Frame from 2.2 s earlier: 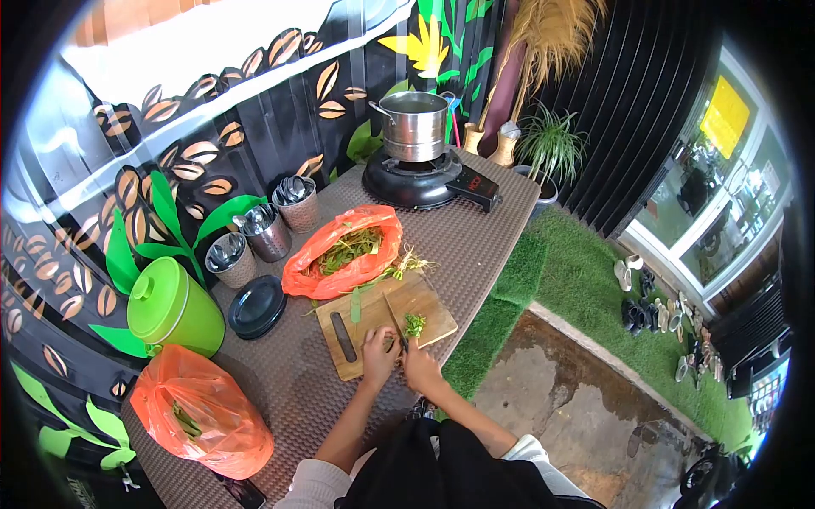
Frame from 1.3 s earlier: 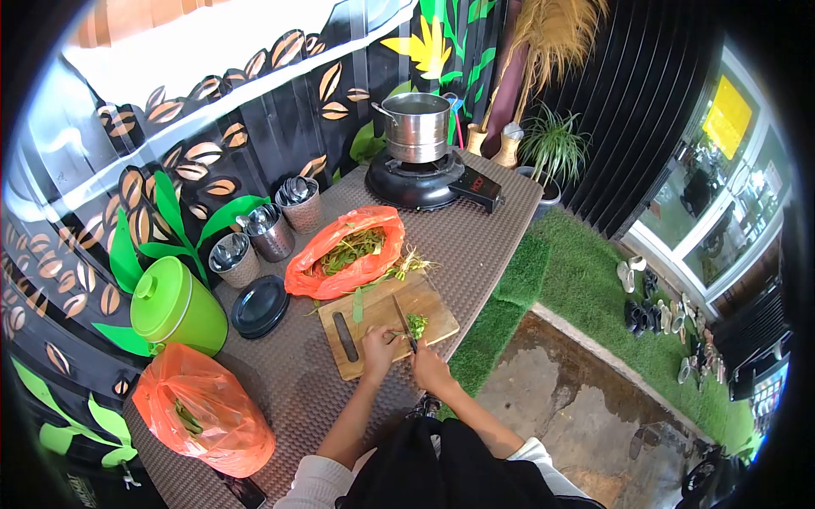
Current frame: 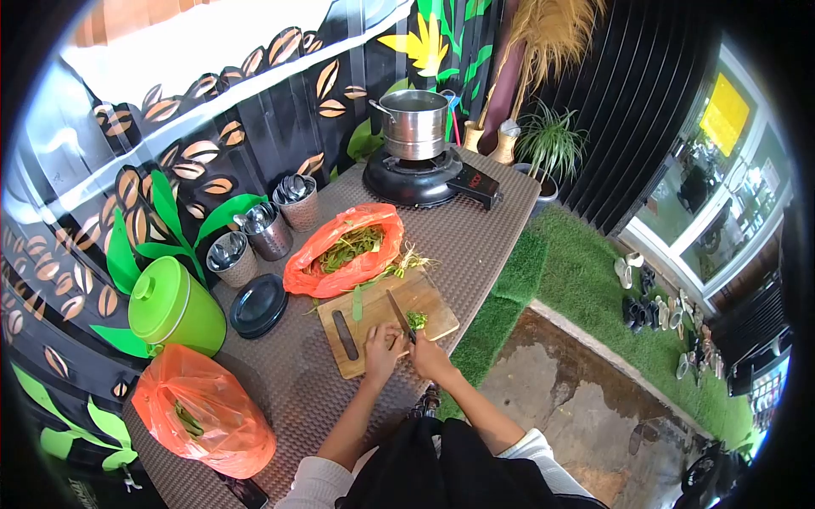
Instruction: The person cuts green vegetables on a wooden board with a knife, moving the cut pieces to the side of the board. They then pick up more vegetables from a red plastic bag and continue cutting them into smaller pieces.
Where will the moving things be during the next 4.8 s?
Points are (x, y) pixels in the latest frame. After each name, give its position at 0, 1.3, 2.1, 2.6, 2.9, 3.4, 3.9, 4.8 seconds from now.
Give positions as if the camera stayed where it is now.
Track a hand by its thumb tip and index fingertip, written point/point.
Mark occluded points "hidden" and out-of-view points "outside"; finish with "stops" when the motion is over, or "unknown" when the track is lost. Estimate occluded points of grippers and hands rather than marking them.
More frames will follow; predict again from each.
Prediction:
long flat green leaf: (357, 303) (357, 303) (357, 303) (357, 303) (357, 303) (357, 303) (351, 304) (363, 322)
left hand: (400, 333)/(395, 324) (395, 336)/(392, 329) (394, 334)/(388, 327) (390, 334)/(388, 329) (390, 336)/(387, 330) (393, 322)/(390, 318) (356, 322)/(363, 319) (387, 337)/(396, 329)

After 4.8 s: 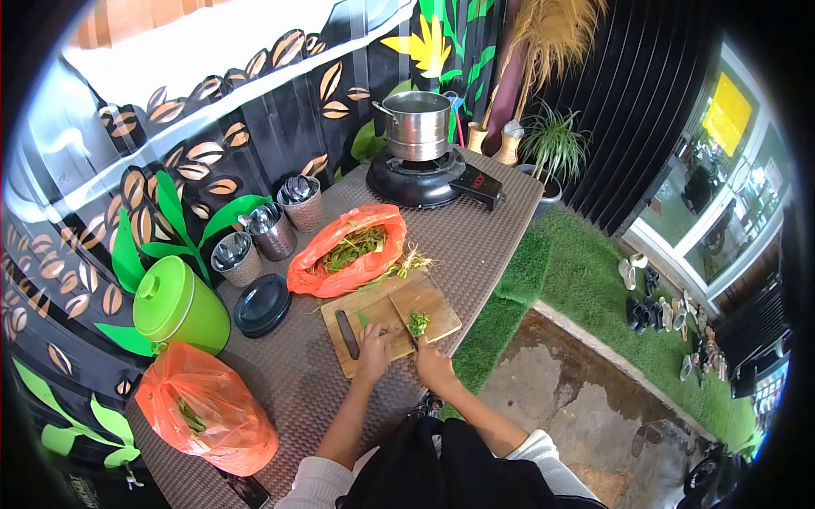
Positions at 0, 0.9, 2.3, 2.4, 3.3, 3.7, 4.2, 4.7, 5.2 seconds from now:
long flat green leaf: (365, 322) (365, 322) (364, 332) (364, 331) (370, 337) (383, 339) stops

